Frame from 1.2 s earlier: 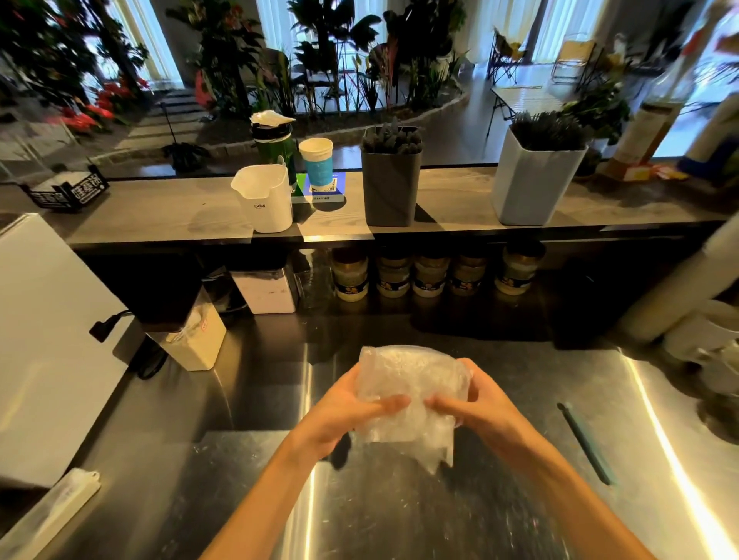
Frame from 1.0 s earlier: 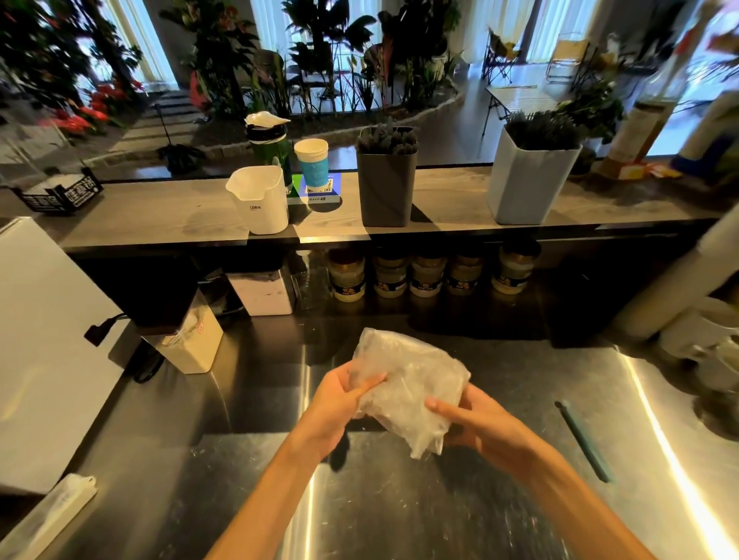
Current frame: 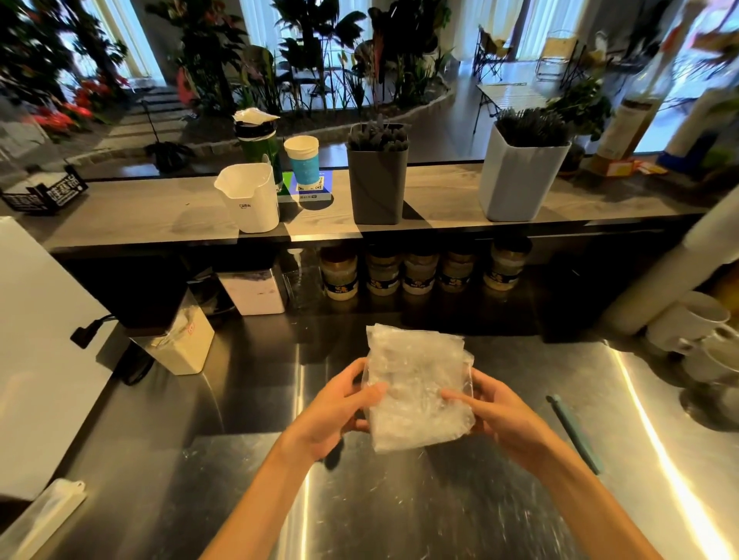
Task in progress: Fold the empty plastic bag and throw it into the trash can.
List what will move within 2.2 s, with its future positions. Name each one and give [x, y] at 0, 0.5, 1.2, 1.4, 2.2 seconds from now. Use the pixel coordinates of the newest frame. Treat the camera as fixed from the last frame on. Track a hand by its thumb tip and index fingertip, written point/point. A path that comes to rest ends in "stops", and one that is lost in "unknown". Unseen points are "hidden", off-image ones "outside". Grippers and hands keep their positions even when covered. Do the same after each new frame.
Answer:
translucent plastic bag: [418, 387] [408, 402] [458, 401] [525, 421] outside
left hand: [389, 387]/[390, 363] [382, 376]/[384, 381] [437, 414]/[439, 394] [501, 418]/[499, 410] outside
right hand: [443, 398]/[436, 371] [452, 375]/[427, 370] [471, 409]/[487, 387] [554, 439]/[561, 427] outside

